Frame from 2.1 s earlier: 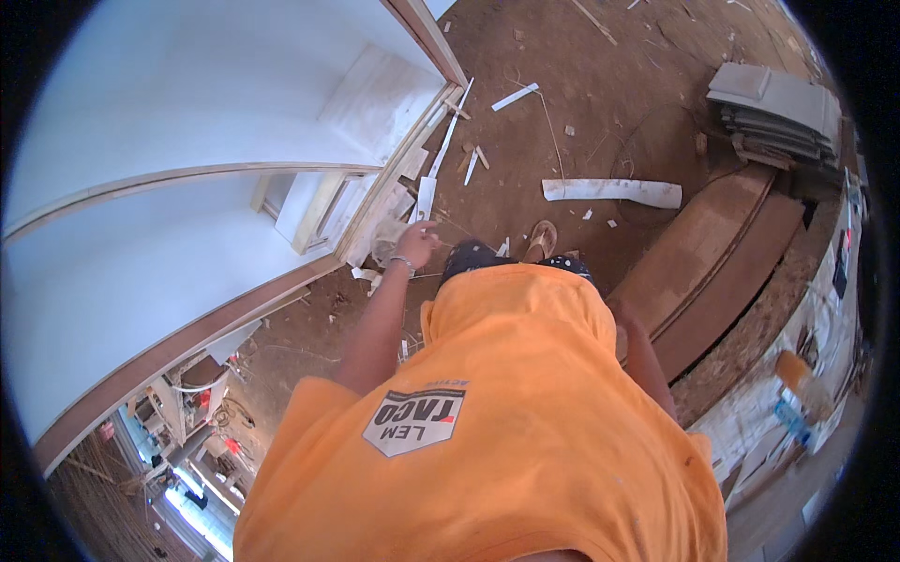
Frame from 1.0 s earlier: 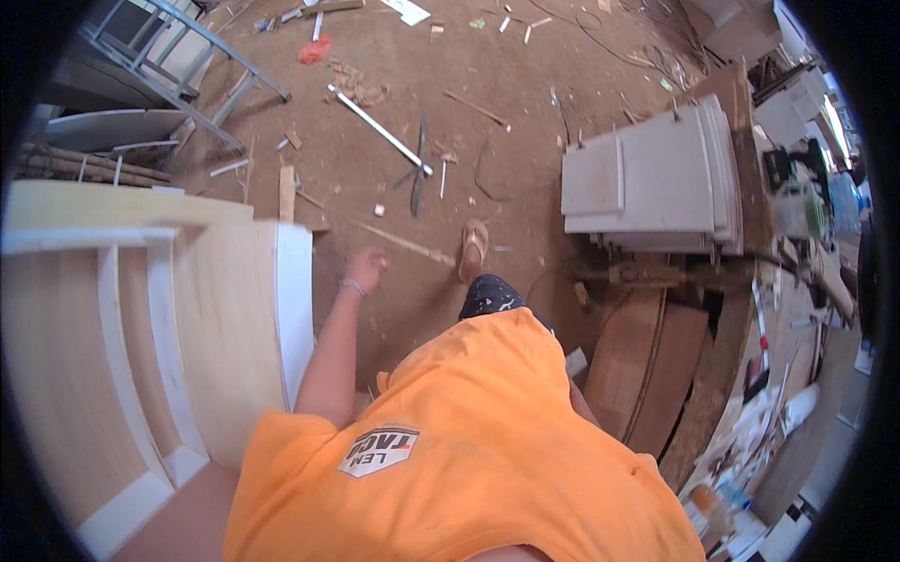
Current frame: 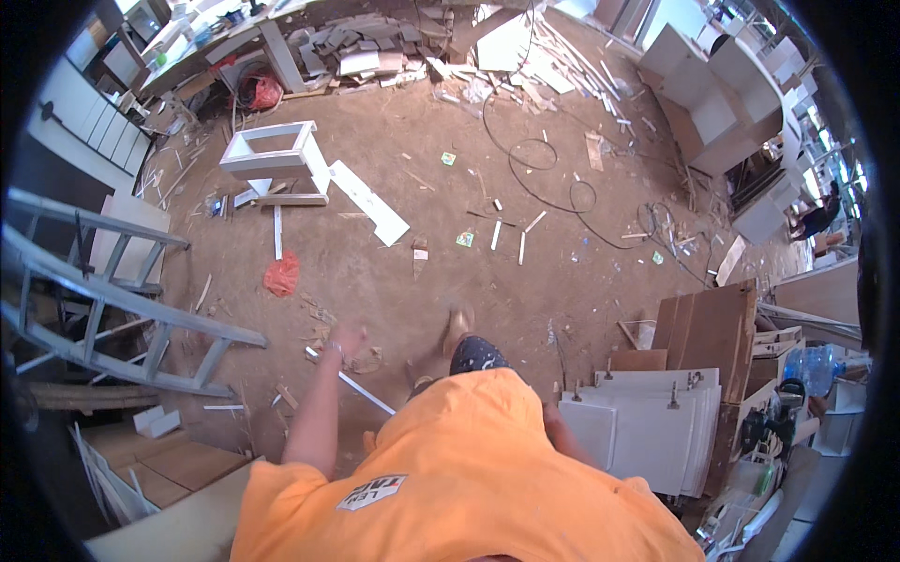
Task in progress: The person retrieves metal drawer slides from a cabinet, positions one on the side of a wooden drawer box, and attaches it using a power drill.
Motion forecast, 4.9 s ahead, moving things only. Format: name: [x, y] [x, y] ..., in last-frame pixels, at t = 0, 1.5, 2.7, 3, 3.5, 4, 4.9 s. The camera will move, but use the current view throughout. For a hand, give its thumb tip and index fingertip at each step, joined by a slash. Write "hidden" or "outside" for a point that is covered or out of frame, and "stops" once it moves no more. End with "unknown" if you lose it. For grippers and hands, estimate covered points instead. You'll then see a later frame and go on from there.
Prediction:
left hand: [367, 329]/[367, 322] [355, 69]/[355, 86] [294, 10]/[293, 11] [302, 4]/[293, 2] outside/[305, 0] outside outside
right hand: [524, 411]/[527, 408] [463, 89]/[466, 94] outside outside outside outside outside

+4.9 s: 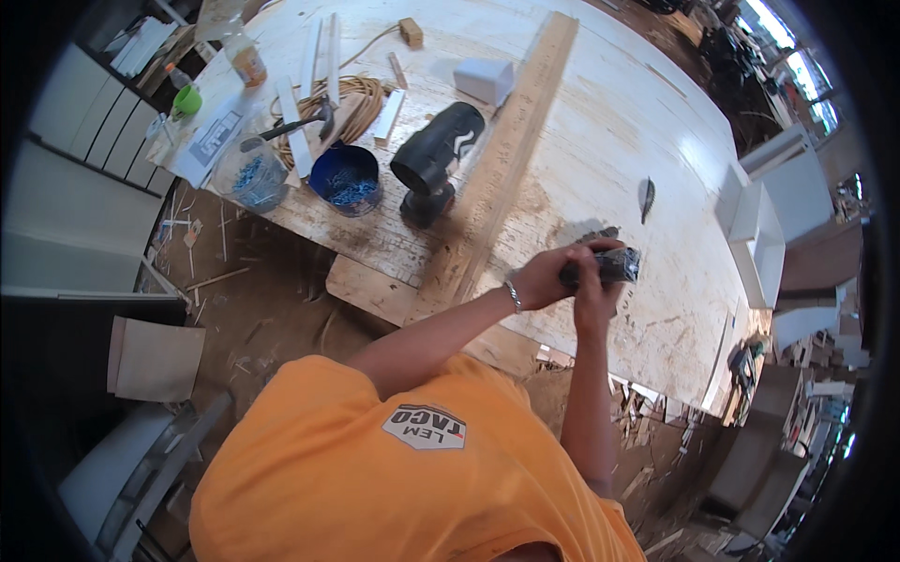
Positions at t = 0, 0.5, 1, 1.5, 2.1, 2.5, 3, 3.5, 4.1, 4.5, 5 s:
plastic-wrapped drawer slide: [602, 266] [574, 270] [597, 363] [574, 354] [492, 302] [485, 299] [484, 299] [483, 294] [483, 326] [602, 409] [613, 508]
left hand: [583, 279]/[594, 255] [551, 309]/[545, 293] [522, 366]/[520, 340] [510, 362]/[501, 337] [412, 267]/[411, 265] [405, 262]/[411, 266] [406, 253]/[416, 254] [418, 241]/[425, 245] [468, 275]/[478, 270] [627, 387]/[617, 381] [634, 505]/[626, 501]
right hand: [581, 253]/[589, 248] [556, 283]/[566, 276] [660, 350]/[654, 351] [661, 357]/[645, 350] [573, 318]/[562, 316] [556, 325]/[554, 326] [552, 333]/[550, 342] [540, 333]/[553, 328] [509, 380]/[515, 376] [567, 446]/[568, 442] [563, 513]/[569, 507]

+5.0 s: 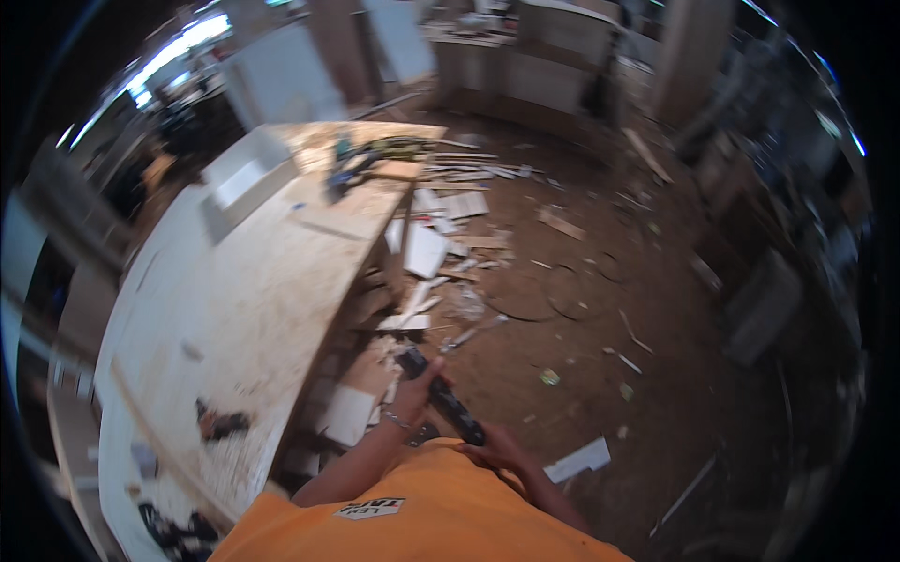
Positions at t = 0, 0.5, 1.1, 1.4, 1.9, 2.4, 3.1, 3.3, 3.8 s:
plastic-wrapped drawer slide: [442, 398] [551, 326] [634, 255] [668, 198] [677, 180] [703, 168] [699, 146] [711, 167] [703, 181]
left hand: [442, 362]/[443, 368] [549, 293]/[550, 303] [631, 241]/[627, 246] [665, 189]/[661, 189] [675, 173]/[671, 175] [711, 158]/[705, 159] [699, 142]/[697, 144] [714, 154]/[709, 156] [758, 184]/[759, 184]
right hand: [462, 450]/[473, 428] [561, 364]/[565, 358] [642, 280]/[642, 281] [676, 222]/[675, 223] [686, 196]/[685, 198] [699, 180]/[699, 186] [704, 156]/[703, 161] [710, 166]/[710, 172] [699, 170]/[698, 180]

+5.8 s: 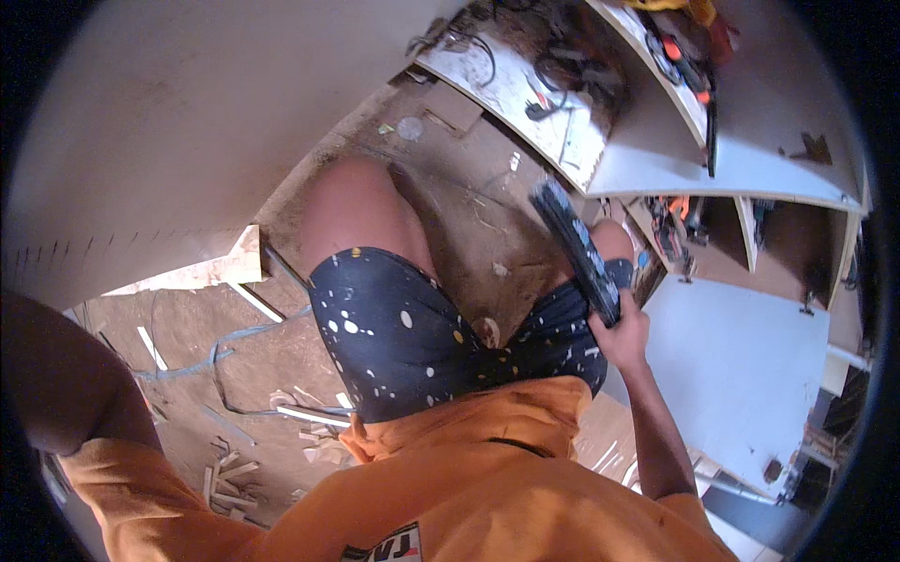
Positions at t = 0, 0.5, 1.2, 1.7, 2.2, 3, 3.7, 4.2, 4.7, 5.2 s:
plastic-wrapped drawer slide: [577, 250] [568, 281] [535, 261] [524, 233] [518, 237] [623, 222] [653, 310] [662, 216] [646, 188] [632, 204]
bare black drawer slide: [712, 129] [712, 129] [712, 129] [712, 129] [712, 129] [712, 129] [704, 135] [664, 178] [650, 172] [631, 187]
right hand: [594, 315]/[614, 294] [595, 337]/[611, 315] [562, 325]/[586, 301] [554, 300]/[572, 279] [550, 299]/[571, 271] [612, 292]/[610, 279] [625, 350]/[630, 332] [673, 217]/[646, 213] [664, 178]/[640, 168] [668, 179]/[647, 163]

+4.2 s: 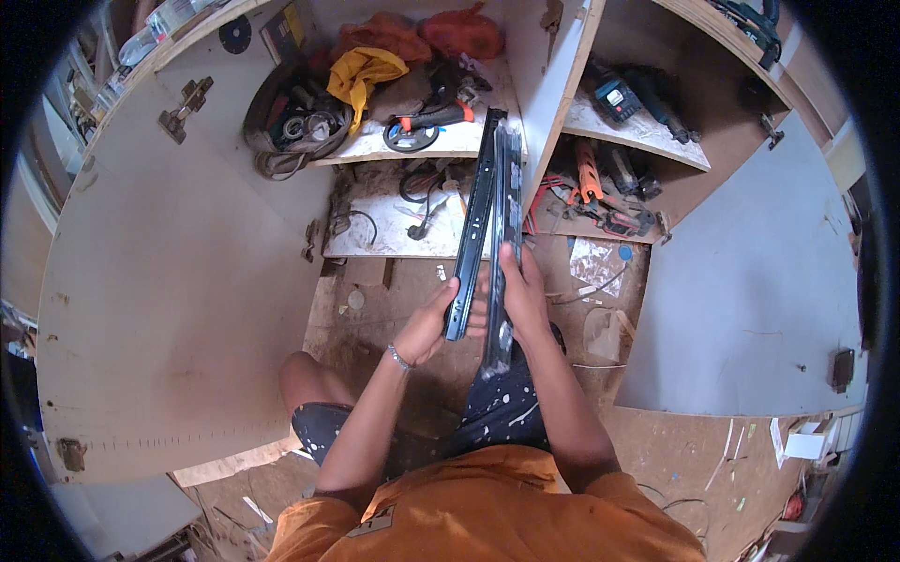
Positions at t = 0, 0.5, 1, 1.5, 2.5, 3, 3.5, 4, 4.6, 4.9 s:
plastic-wrapped drawer slide: [505, 250] [486, 237] [474, 264] [435, 268] [385, 294] [398, 300] [474, 305] [461, 356] [433, 326] [434, 331]
bare black drawer slide: [475, 225] [462, 231] [454, 258] [415, 263] [378, 292] [384, 295] [457, 304] [441, 361] [408, 331] [413, 332]
left hand: [456, 282]/[477, 289] [439, 295]/[464, 304] [430, 327]/[454, 340] [366, 282]/[385, 260] [356, 267]/[378, 254] [389, 307]/[374, 278] [476, 381]/[455, 362] [452, 365]/[473, 373] [401, 333]/[444, 345] [434, 340]/[448, 350]
right hand: [508, 245]/[496, 258] [487, 218]/[475, 225] [473, 224]/[463, 223] [414, 294]/[417, 278] [390, 341]/[379, 315] [400, 339]/[396, 319] [458, 309]/[449, 306] [445, 324]/[444, 340] [438, 311]/[430, 311] [429, 300]/[425, 305]

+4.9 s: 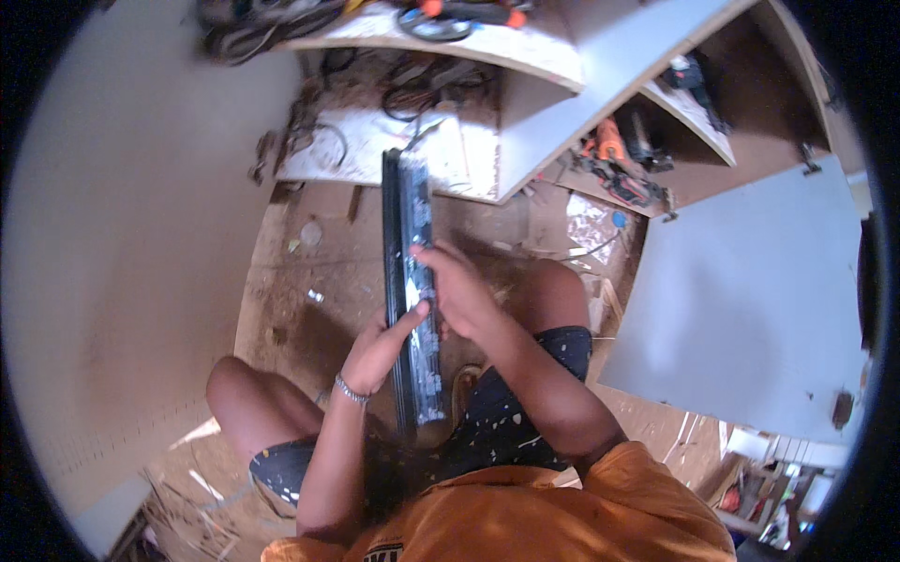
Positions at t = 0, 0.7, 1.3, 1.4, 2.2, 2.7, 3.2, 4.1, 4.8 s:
plastic-wrapped drawer slide: [420, 288] [435, 309] [425, 313] [434, 314] [430, 303] [421, 292] [425, 297] [437, 297] [437, 295]
bare black drawer slide: [395, 291] [407, 304] [408, 308] [422, 313] [420, 303] [413, 293] [417, 299] [424, 298] [425, 297]
left hand: [422, 303]/[436, 314] [403, 309]/[443, 334] [421, 370]/[429, 362] [417, 380]/[432, 373] [434, 314]/[447, 330] [429, 313]/[433, 323] [433, 320]/[442, 322] [452, 316]/[456, 320] [458, 313]/[462, 319]
right hand: [417, 247]/[409, 251] [415, 262]/[404, 266] [405, 282]/[409, 280] [416, 271]/[418, 270] [403, 260]/[427, 252] [391, 254]/[414, 238] [402, 245]/[420, 238] [410, 255]/[418, 253] [412, 254]/[414, 257]

